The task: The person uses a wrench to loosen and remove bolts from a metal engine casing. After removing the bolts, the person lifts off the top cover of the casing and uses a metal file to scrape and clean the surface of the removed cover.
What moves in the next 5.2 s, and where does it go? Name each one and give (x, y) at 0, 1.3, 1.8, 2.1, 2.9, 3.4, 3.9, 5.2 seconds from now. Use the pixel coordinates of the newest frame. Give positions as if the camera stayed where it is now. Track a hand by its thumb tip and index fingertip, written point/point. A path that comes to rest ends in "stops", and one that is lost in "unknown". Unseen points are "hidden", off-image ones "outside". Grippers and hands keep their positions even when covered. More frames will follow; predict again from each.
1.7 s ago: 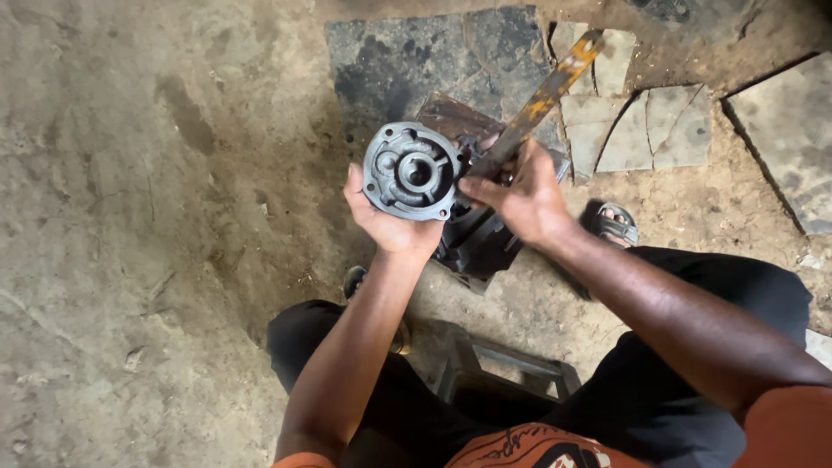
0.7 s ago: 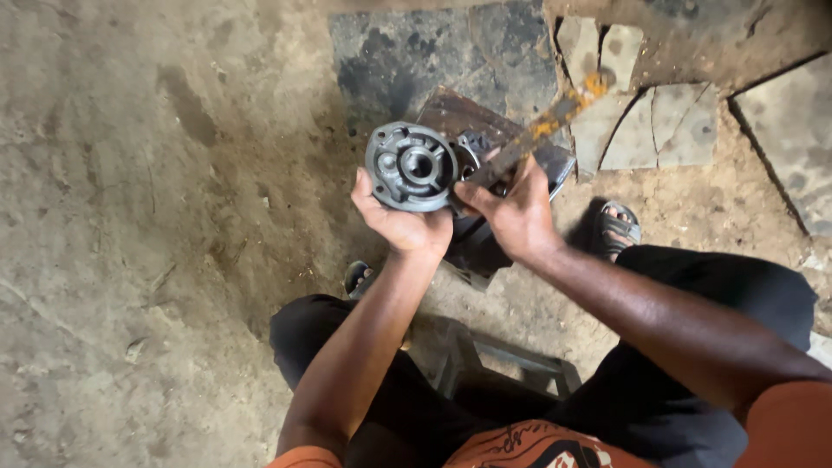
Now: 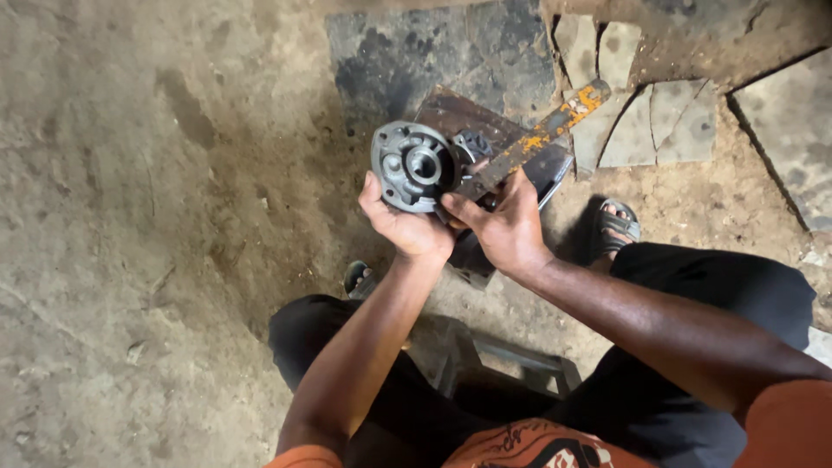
round silver metal engine cover: (415, 166) (414, 163) (423, 176) (418, 176) (410, 173) (407, 172) (405, 170) (450, 192)
flat metal blade with worn orange paint: (530, 143) (534, 136) (548, 76) (536, 85) (533, 121) (530, 129) (531, 128) (586, 96)
left hand: (366, 180)/(404, 143) (359, 174)/(393, 132) (372, 171)/(419, 131) (372, 180)/(414, 119) (370, 181)/(394, 120) (370, 179)/(390, 119) (369, 177)/(387, 116) (410, 204)/(448, 131)
right hand: (448, 198)/(475, 173) (473, 177)/(489, 153) (484, 155)/(511, 145) (475, 169)/(496, 152) (464, 186)/(484, 160) (459, 189)/(479, 170) (462, 192)/(477, 169) (508, 134)/(523, 129)

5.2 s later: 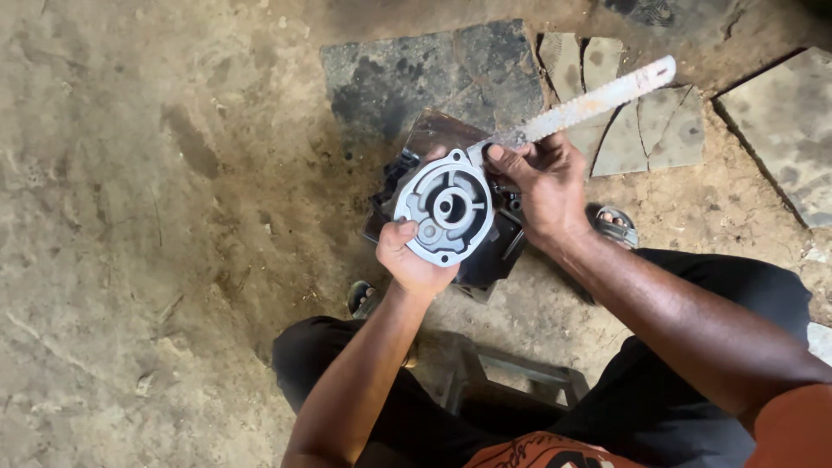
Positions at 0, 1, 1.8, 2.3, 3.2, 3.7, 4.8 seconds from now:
round silver metal engine cover: (445, 208) (460, 215) (468, 225) (471, 227) (475, 225) (442, 215) (420, 204)
flat metal blade with worn orange paint: (573, 112) (580, 114) (557, 114) (549, 115) (551, 108) (592, 71) (493, 99)
left hand: (406, 221)/(441, 150) (432, 234)/(460, 162) (439, 229)/(470, 174) (446, 228)/(473, 183) (453, 228)/(474, 191) (404, 227)/(460, 156) (377, 210)/(433, 146)
right hand: (500, 150)/(514, 145) (496, 153)/(513, 153) (482, 170)/(494, 166) (471, 181)/(482, 173) (468, 182)/(478, 174) (515, 148)/(518, 135) (485, 190)/(484, 166)

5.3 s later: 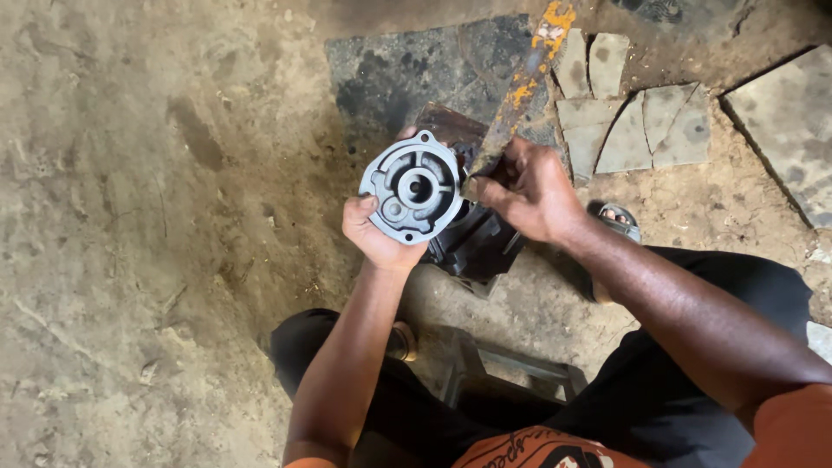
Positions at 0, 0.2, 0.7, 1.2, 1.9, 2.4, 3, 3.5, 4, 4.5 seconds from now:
round silver metal engine cover: (412, 189) (404, 186) (403, 184) (405, 185) (421, 196) (416, 195) (449, 209) (455, 207) stops
flat metal blade with worn orange paint: (520, 95) (508, 113) (517, 118) (529, 118) (525, 100) (537, 114) (575, 100) (570, 109) (563, 110) (560, 110)
left hand: (369, 200)/(411, 134) (365, 197)/(404, 129) (366, 194)/(393, 128) (368, 198)/(392, 131) (379, 199)/(426, 139) (371, 199)/(416, 137) (420, 223)/(452, 151) (426, 224)/(453, 156) (438, 237)/(457, 153) (470, 243)/(464, 161)
right hand: (475, 190)/(482, 172) (470, 197)/(480, 184) (465, 198)/(473, 177) (469, 200)/(477, 188) (479, 185)/(477, 174) (471, 195)/(473, 180) (492, 155)/(500, 157) (491, 157)/(495, 162) (498, 155)/(505, 156) (501, 161)/(507, 158)

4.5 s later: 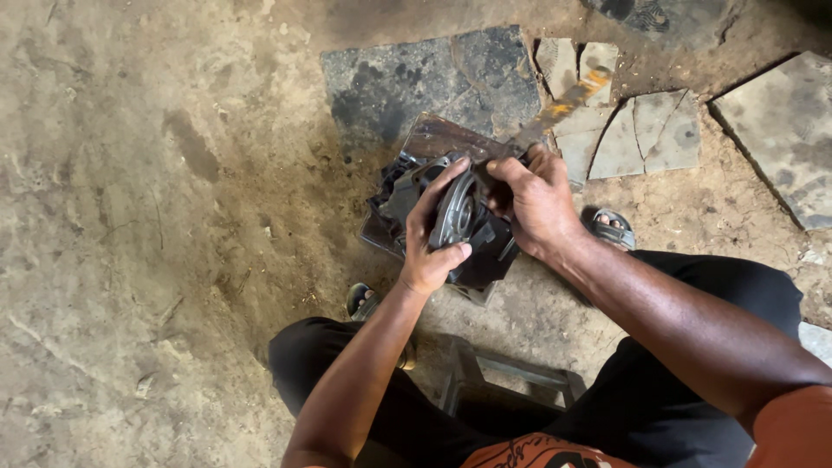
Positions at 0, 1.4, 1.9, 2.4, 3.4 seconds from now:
round silver metal engine cover: (454, 212) (453, 210) (452, 208) (452, 207) (433, 221)
flat metal blade with worn orange paint: (551, 116) (549, 116) (552, 114) (551, 113) (541, 88)
left hand: (466, 244)/(459, 165) (463, 242)/(455, 165) (461, 241)/(452, 163) (461, 240)/(455, 161) (382, 207)/(438, 176)
right hand: (495, 165)/(501, 162) (486, 170)/(492, 168) (486, 169)/(492, 163) (486, 166)/(494, 168) (480, 168)/(482, 154)

